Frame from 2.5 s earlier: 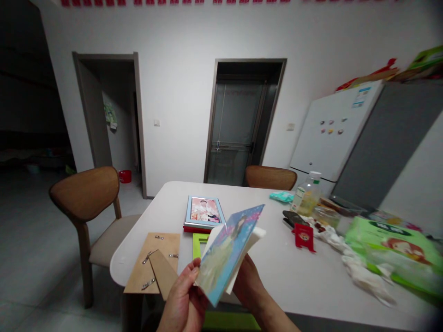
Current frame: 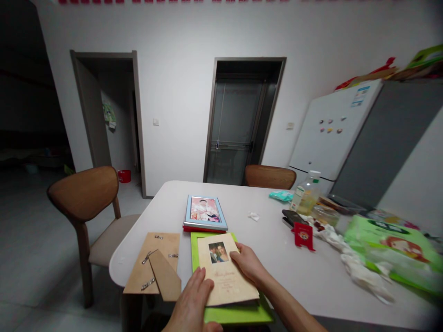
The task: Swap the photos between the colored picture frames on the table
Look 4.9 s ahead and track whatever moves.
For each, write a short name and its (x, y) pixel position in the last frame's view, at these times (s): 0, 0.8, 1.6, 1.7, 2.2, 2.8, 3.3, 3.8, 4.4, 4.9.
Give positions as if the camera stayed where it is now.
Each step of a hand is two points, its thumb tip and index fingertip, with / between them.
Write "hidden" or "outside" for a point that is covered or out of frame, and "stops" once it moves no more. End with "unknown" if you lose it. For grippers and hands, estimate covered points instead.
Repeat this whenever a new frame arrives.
brown backing board with stand: (156, 262) (156, 262) (176, 260) (195, 264) (219, 266) (220, 267) (220, 268) (217, 266) stops
left hand: outside/(216, 286) (200, 328)/(207, 297) (170, 290)/(170, 268) (191, 298)/(191, 274) (213, 303)/(217, 284) (220, 329)/(215, 292) (217, 325)/(214, 293) (213, 320)/(211, 300) (214, 321)/(210, 304) (215, 323)/(208, 305)
right hand: (232, 254)/(223, 244) (229, 254)/(228, 245) (198, 291)/(185, 263) (221, 296)/(205, 270) (246, 298)/(229, 277) (240, 264)/(233, 262) (238, 262)/(233, 265) (225, 301)/(217, 300) (212, 270)/(207, 268) (206, 271)/(200, 269)

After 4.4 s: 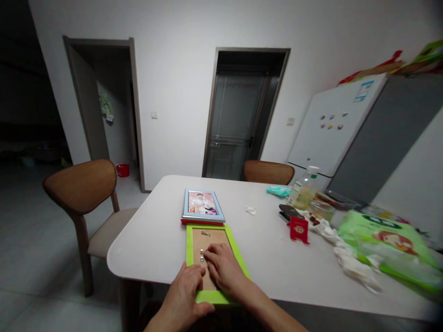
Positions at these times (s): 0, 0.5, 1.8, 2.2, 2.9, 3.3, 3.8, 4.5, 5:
lime green picture frame: (213, 259) (211, 260) (211, 261) (213, 260) (220, 261) (241, 256) (271, 248) (268, 244) (268, 245)
brown backing board with stand: (213, 257) (212, 258) (214, 260) (213, 258) (217, 259) (235, 253) hidden hidden hidden
left hand: (209, 308)/(205, 293) (210, 311)/(203, 294) (207, 313)/(207, 285) (205, 309)/(204, 293) (219, 311)/(226, 286) (236, 301)/(235, 291) (256, 266)/(246, 236) (247, 271)/(244, 252) (202, 228)/(197, 227)
right hand: (208, 261)/(203, 259) (202, 262)/(197, 260) (207, 227)/(208, 230) (222, 293)/(214, 294) (247, 260)/(241, 251) (247, 265)/(235, 258) (284, 252)/(280, 242) (281, 239)/(277, 234) (205, 222)/(204, 217)

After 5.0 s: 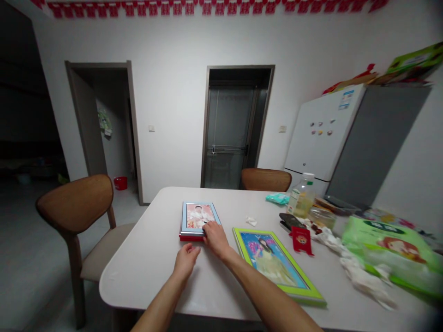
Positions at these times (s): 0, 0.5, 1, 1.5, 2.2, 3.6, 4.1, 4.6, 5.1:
light blue picture frame: (200, 217) (208, 253) (220, 282) (216, 282) (212, 282) (208, 282) (209, 282) stops
brown backing board with stand: hidden hidden (219, 285) (214, 283) (210, 281) (207, 282) (207, 281) stops
pink photo with beige insert sheet: (200, 216) (211, 253) hidden hidden hidden hidden hidden hidden hidden
left hand: (201, 245)/(196, 244) (205, 259)/(203, 246) (223, 329)/(237, 302) (231, 329)/(238, 315) outside/(204, 322) outside/(203, 311) outside/(202, 316) outside/(207, 302) outside/(206, 300)
right hand: (205, 237)/(203, 232) (216, 247)/(217, 229) (242, 260)/(231, 254) (235, 272)/(228, 258) (229, 269)/(225, 266) (208, 313)/(204, 309) (190, 277)/(188, 280) (198, 264)/(199, 268) (206, 250)/(203, 251)

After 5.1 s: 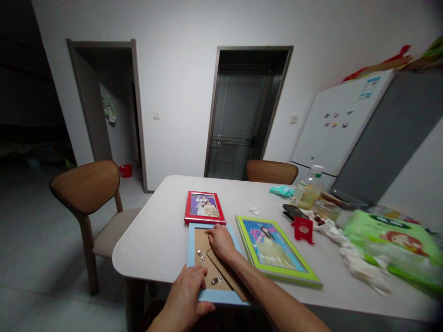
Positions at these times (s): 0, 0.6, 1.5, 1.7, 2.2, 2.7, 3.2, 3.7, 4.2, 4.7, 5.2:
light blue picture frame: (216, 260) (218, 260) (218, 262) (218, 262) (219, 257) (223, 255) (220, 262) stops
brown backing board with stand: (215, 259) (218, 259) (163, 253) (165, 255) (161, 252) stops
pink photo with beige insert sheet: hidden hidden (217, 261) (217, 261) (218, 256) (218, 250) (184, 254) (187, 259) (185, 248) (205, 246) (219, 259)
left hand: (209, 313)/(210, 275) (207, 312)/(210, 289) (155, 256)/(155, 247) (153, 258)/(154, 248) (195, 274)/(198, 253) (229, 285)/(233, 258) (168, 270)/(167, 257) (172, 276)/(169, 262) (182, 280)/(195, 251) (193, 250)/(195, 241) (209, 295)/(212, 267)
right hand: (209, 234)/(207, 235) (215, 260)/(210, 248) (234, 252)/(230, 242) (236, 254)/(231, 240) (240, 244)/(240, 229) (235, 239)/(236, 224) (239, 250)/(238, 238) (230, 250)/(227, 239) (200, 244)/(201, 223) (224, 237)/(215, 233) (232, 245)/(223, 235)

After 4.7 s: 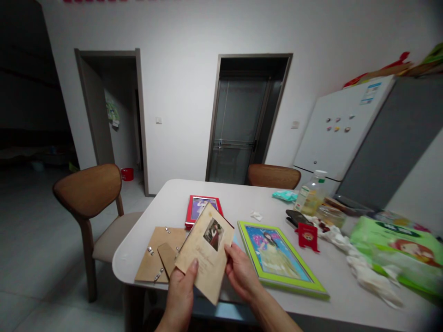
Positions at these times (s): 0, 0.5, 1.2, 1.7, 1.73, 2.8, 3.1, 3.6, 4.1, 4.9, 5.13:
light blue picture frame: (221, 273) (221, 273) (221, 273) (221, 273) (221, 273) (221, 273) (217, 265) stops
brown backing board with stand: (163, 255) (163, 255) (163, 255) (161, 251) (161, 250) (217, 267) (217, 265) (218, 265) (219, 267) (215, 266) (213, 265)
pink photo with beige insert sheet: (207, 251) (221, 265) (219, 267) (220, 267) (220, 267) hidden hidden hidden hidden hidden hidden
left hand: (195, 255)/(197, 246) (211, 303)/(213, 274) (212, 292)/(217, 279) (149, 287)/(153, 263) (148, 286)/(153, 263) (209, 298)/(213, 283) (213, 320)/(210, 284) (211, 319)/(208, 290) (211, 317)/(208, 286) (210, 318)/(207, 294) (210, 318)/(208, 293)
right hand: (226, 243)/(217, 238) (234, 250)/(225, 240) (230, 253)/(232, 252) (167, 281)/(172, 262) (168, 280)/(171, 261) (236, 292)/(229, 274) (235, 283)/(230, 270) (237, 260)/(232, 262) (238, 264)/(234, 268) (227, 294)/(217, 297) (226, 292)/(216, 294)

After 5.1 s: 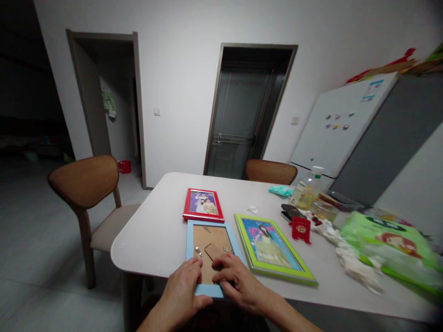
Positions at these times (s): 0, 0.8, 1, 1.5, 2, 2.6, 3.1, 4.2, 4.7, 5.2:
light blue picture frame: (214, 255) (214, 256) (213, 255) (214, 259) (219, 260) (232, 242) (278, 235) (273, 240) stops
pink photo with beige insert sheet: hidden hidden hidden hidden hidden (237, 238) (279, 233) (273, 239) stops
red picture frame with purple photo: (203, 203) (203, 203) (203, 203) (203, 203) (203, 203) (203, 203) (203, 203) (202, 206) (200, 225) (214, 253)
left hand: (206, 303)/(204, 280) (205, 305)/(204, 278) (206, 304)/(204, 276) (205, 309)/(202, 266) (220, 309)/(222, 283) (236, 244)/(231, 239) (261, 257)/(255, 237) (197, 225)/(197, 227) (199, 236)/(196, 227) (219, 290)/(231, 273)
right hand: (221, 279)/(212, 281) (205, 244)/(199, 243) (207, 231)/(207, 233) (207, 226)/(209, 227) (215, 227)/(212, 230) (234, 243)/(228, 237) (291, 232)/(288, 224) (206, 225)/(204, 220) (218, 221)/(215, 211) (233, 242)/(224, 234)

